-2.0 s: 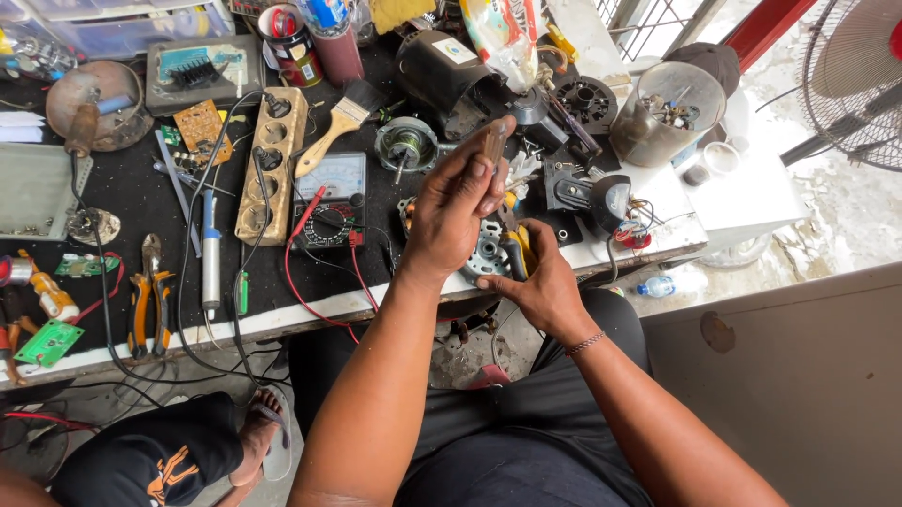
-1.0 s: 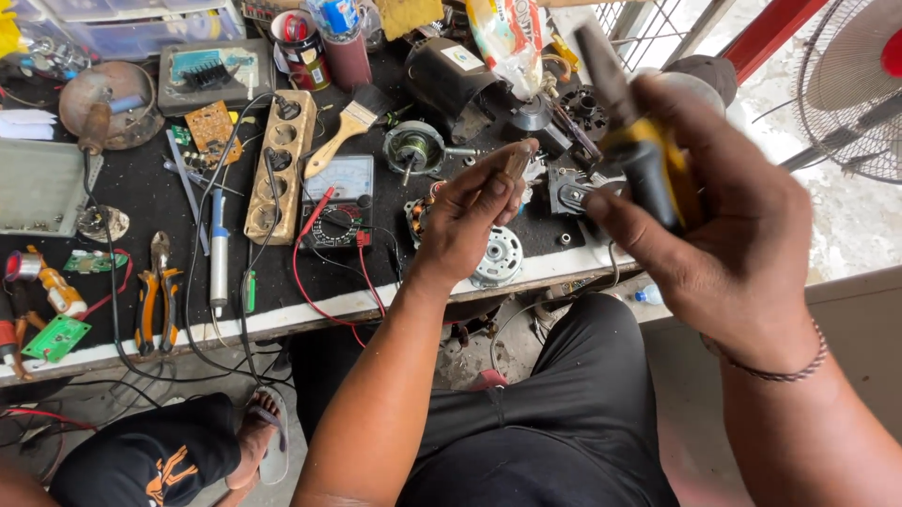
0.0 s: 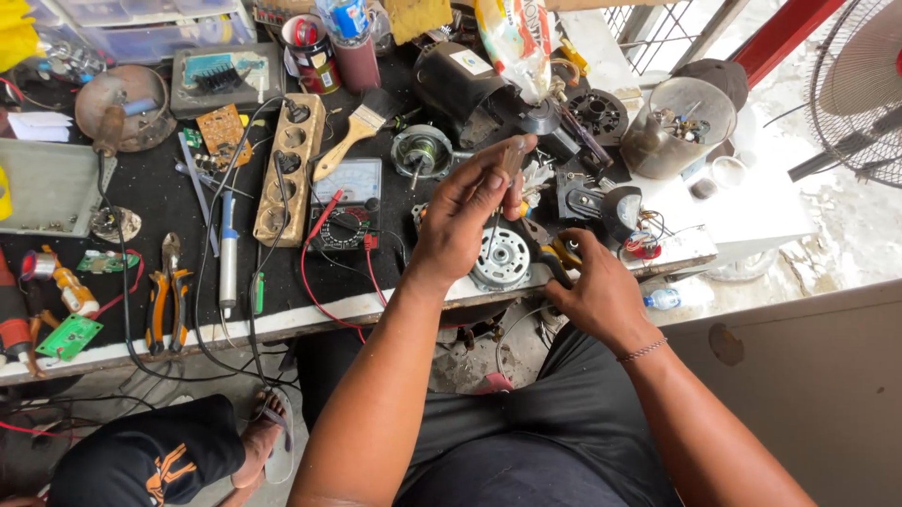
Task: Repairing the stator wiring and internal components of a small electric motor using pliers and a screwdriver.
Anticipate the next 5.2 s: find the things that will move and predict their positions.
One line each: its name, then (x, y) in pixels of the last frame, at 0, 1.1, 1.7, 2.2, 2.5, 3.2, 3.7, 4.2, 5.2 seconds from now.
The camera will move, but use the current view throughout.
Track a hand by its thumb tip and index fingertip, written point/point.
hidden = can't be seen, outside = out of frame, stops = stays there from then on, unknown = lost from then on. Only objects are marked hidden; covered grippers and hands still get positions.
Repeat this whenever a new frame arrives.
yellow-handled long-nose pliers: (552, 249) (549, 238) (529, 186) (556, 182) (577, 184) (551, 161) (536, 162) stops
thin brown-handled screwdriver: (505, 190) (463, 190) (391, 209) (391, 196) (393, 205) (396, 219) stops
round silver motor end cover: (500, 258) (500, 258) (500, 258) (500, 258) (500, 258) (500, 258) (500, 258) (498, 255) (517, 242)
left hand: (499, 176)/(525, 137) (467, 202)/(482, 169) (399, 221)/(397, 198) (391, 197)/(384, 175) (392, 196)/(383, 182) (446, 241)/(437, 229) (508, 296)/(476, 241) (488, 308)/(478, 268) (494, 297)/(460, 238)
right hand: (548, 285)/(561, 233) (515, 270)/(552, 226) (531, 213)/(538, 171) (550, 213)/(561, 167) (570, 214)/(584, 168) (542, 180)/(554, 152) (527, 182)/(536, 155) (491, 296)/(515, 220) (529, 252)/(527, 221)

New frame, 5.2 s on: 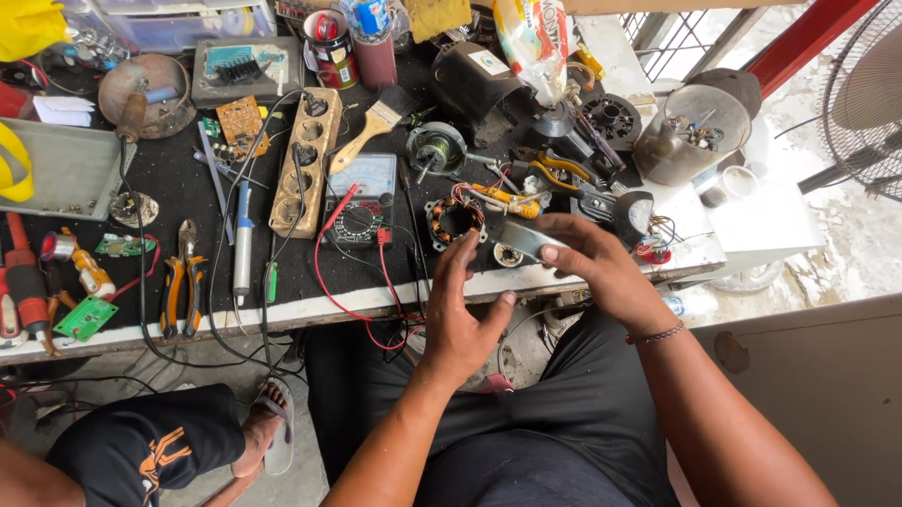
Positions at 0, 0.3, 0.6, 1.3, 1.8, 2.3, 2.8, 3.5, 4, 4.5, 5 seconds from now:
thin brown-handled screwdriver: (411, 215) (411, 215) (411, 215) (411, 215) (411, 215) (415, 218) (687, 301) (499, 364) (492, 369) stops
round silver motor end cover: (531, 241) (531, 270) (528, 277) (445, 381) (405, 373) (382, 369) (374, 349) (423, 315) (421, 309) (431, 320) (439, 327)
small dark metal bushing: hidden (527, 262) (525, 272) (445, 378) (402, 370) (379, 367) (370, 346) (417, 310) hidden hidden hidden
left hand: (508, 294)/(476, 234) (489, 292)/(494, 236) (496, 293)/(496, 257) (402, 365)/(447, 347) (367, 374)/(384, 348) (340, 368)/(373, 340) (338, 350)/(363, 314) (397, 317)/(407, 268) (419, 339)/(421, 269) (435, 354)/(439, 283) (431, 355)/(443, 288)
right hand: (544, 251)/(542, 220) (562, 233)/(523, 276) (554, 236)/(523, 287) (565, 181)/(566, 178) (439, 319)/(429, 296) (445, 288)/(429, 282) (721, 299)/(705, 287) (498, 380)/(479, 358) (486, 372)/(467, 353) (478, 363)/(458, 346) (478, 363)/(464, 366)

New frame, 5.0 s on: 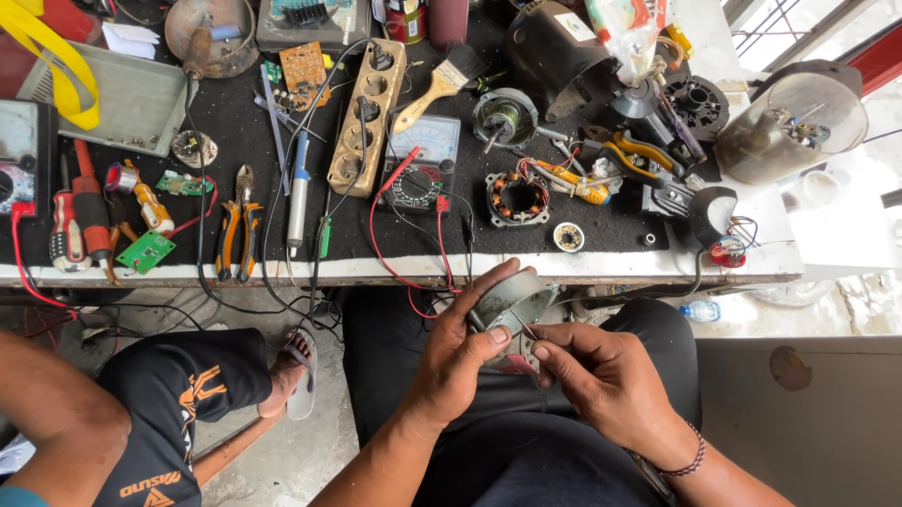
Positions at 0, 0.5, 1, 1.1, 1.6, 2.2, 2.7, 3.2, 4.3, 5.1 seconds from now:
thin brown-handled screwdriver: (551, 358) (551, 353) (554, 357) (555, 356) (554, 351) (564, 350) (615, 323) (649, 284) (692, 270) (722, 282)
round silver motor end cover: (512, 306) (515, 303) (505, 296) (506, 296) (509, 298) (508, 291) (482, 280) (498, 297) (512, 300) (534, 306)
small dark metal bushing: hidden hidden hidden hidden (504, 289) (504, 285) (580, 266) (630, 227) (617, 227) (617, 227)
small shiny metal bushing: (648, 238) (648, 238) (648, 238) (648, 238) (648, 238) (648, 238) (648, 238) (648, 238) (648, 238) (648, 265)
left hand: (501, 333)/(517, 265) (505, 323)/(519, 266) (494, 314)/(503, 252) (493, 312)/(502, 252) (486, 301)/(500, 251) (471, 283)/(499, 262) (450, 268)/(474, 252) (471, 281)/(491, 268) (485, 283)/(506, 273) (505, 281)/(525, 270)
right hand: (541, 346)/(523, 347) (539, 345)/(524, 328) (546, 354)/(531, 343) (546, 355)/(532, 341) (550, 359)/(544, 339) (565, 362)/(559, 347) (614, 335)/(609, 320) (648, 291)/(645, 281) (663, 259)/(658, 243) (644, 280)/(649, 258)

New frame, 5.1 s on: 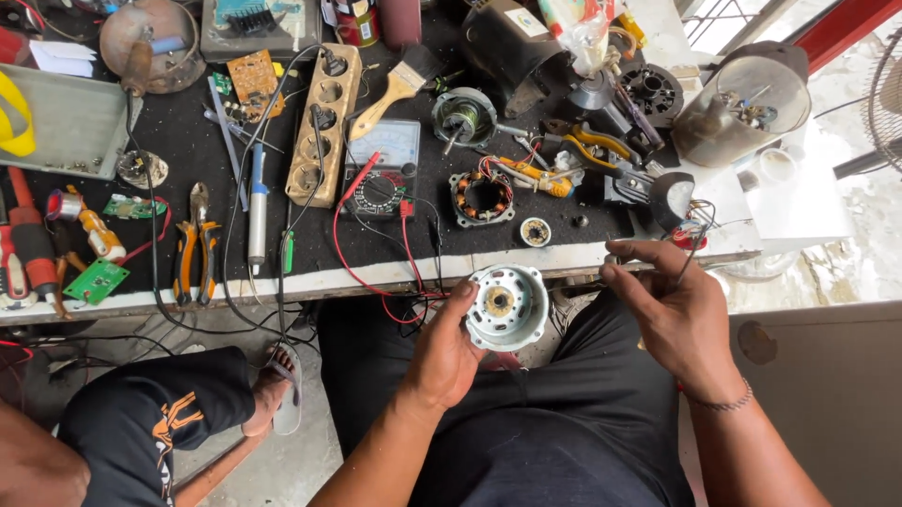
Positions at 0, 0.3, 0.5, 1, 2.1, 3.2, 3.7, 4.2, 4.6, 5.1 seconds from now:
thin brown-handled screwdriver: (682, 270) (619, 311) (568, 334) (572, 332) (563, 342) (566, 336) (562, 231) (626, 266) (596, 308) (553, 321)
round silver motor end cover: (505, 307) (518, 307) (526, 317) (528, 320) (526, 316) (515, 310) (493, 305) (504, 301) (514, 311) (523, 318)
small round bushing retainer: (534, 231) (534, 231) (534, 231) (534, 231) (534, 231) (534, 231) (534, 231) (563, 266) (540, 306) (534, 310)
small shiny metal bushing: (610, 259) (554, 302) (522, 306) (521, 311) (520, 309) (510, 307) (489, 302) (498, 299) (508, 306) hidden
left hand: (473, 284)/(494, 272) (485, 286)/(508, 266) (497, 292)/(514, 269) (498, 295)/(521, 275) (497, 293)/(515, 277) (481, 292)/(504, 280) (465, 288)/(487, 280) (472, 286)/(493, 272) (487, 294)/(501, 272) (496, 302)/(499, 277)
right hand: (608, 274)/(611, 252) (556, 316)/(553, 291) (534, 326)/(528, 302) (534, 328)/(530, 302) (532, 322)/(524, 309) (534, 318)/(529, 300) (531, 251)/(548, 217) (560, 301)/(563, 248) (542, 335)/(536, 280) (541, 336)/(535, 286)

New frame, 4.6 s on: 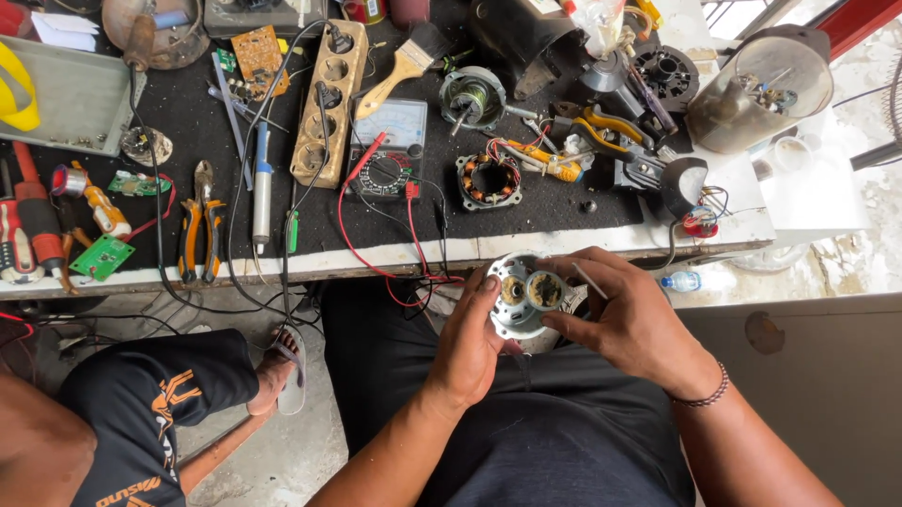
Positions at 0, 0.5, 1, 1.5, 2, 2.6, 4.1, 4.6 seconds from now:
thin brown-handled screwdriver: (602, 293) (557, 306) (550, 311) (563, 317) (561, 320) (561, 310) (553, 315) (565, 321)
small round bushing retainer: (545, 290) (539, 295) (534, 297) stops
right hand: (546, 320)/(541, 264) (546, 320)/(540, 270) (528, 318)/(523, 274) (530, 323)/(529, 284) (530, 324)/(530, 288) (523, 317)/(534, 281) (526, 322)/(529, 280) (536, 323)/(533, 283)

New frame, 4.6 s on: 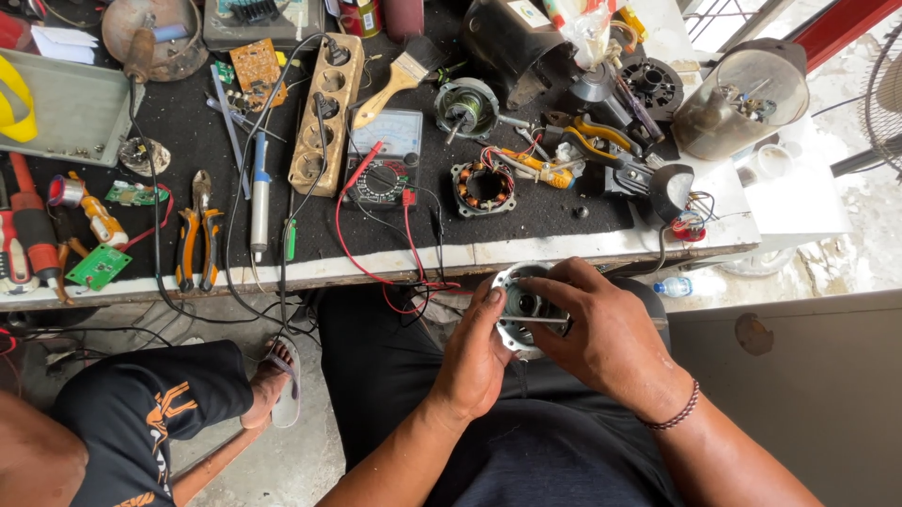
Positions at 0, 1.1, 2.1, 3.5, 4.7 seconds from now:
thin brown-handled screwdriver: (561, 321) (601, 305) (597, 300) (584, 316) (605, 311)
left hand: (497, 288)/(513, 263) (520, 308)/(510, 275) (516, 304)/(512, 282) (510, 306)/(510, 276) (529, 315)/(521, 292)
right hand: (533, 324)/(530, 285) (538, 312)/(549, 275) (533, 313)/(539, 297) (532, 325)/(533, 287) (550, 307)/(559, 286)

